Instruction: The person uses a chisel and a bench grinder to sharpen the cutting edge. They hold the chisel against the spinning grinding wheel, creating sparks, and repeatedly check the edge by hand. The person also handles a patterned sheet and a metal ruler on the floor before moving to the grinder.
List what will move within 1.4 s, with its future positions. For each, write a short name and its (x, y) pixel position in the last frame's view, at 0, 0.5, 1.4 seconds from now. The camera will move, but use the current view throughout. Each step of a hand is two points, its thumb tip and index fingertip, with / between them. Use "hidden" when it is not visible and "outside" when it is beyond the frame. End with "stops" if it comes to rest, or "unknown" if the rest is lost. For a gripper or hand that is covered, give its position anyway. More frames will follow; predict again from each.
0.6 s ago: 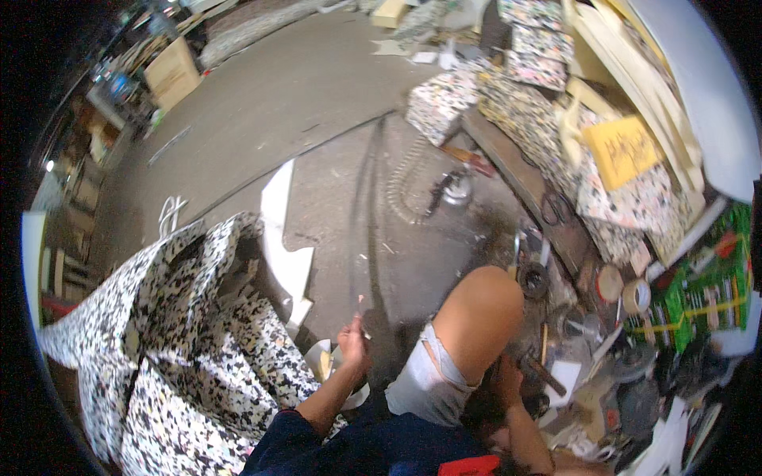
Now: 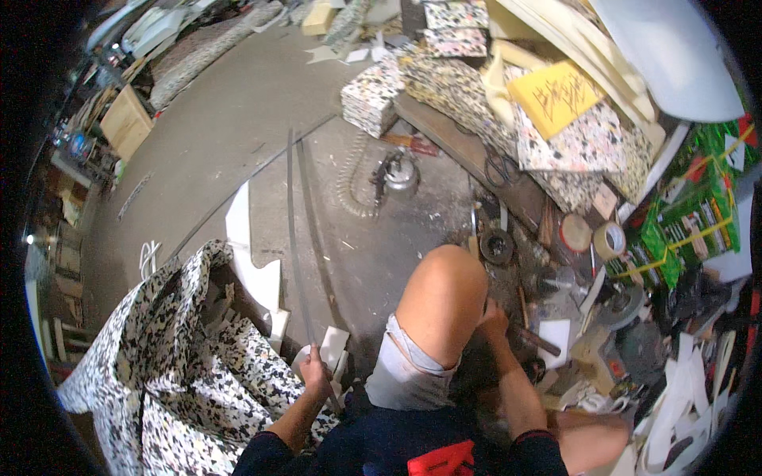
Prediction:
long metal ruler: (298, 274) (318, 239) (323, 170)
left hand: (314, 338)/(319, 354) (347, 272)/(346, 281) (382, 225)/(377, 217)
right hand: (483, 308)/(491, 299) (463, 310)/(464, 301) (593, 313)/(596, 298)

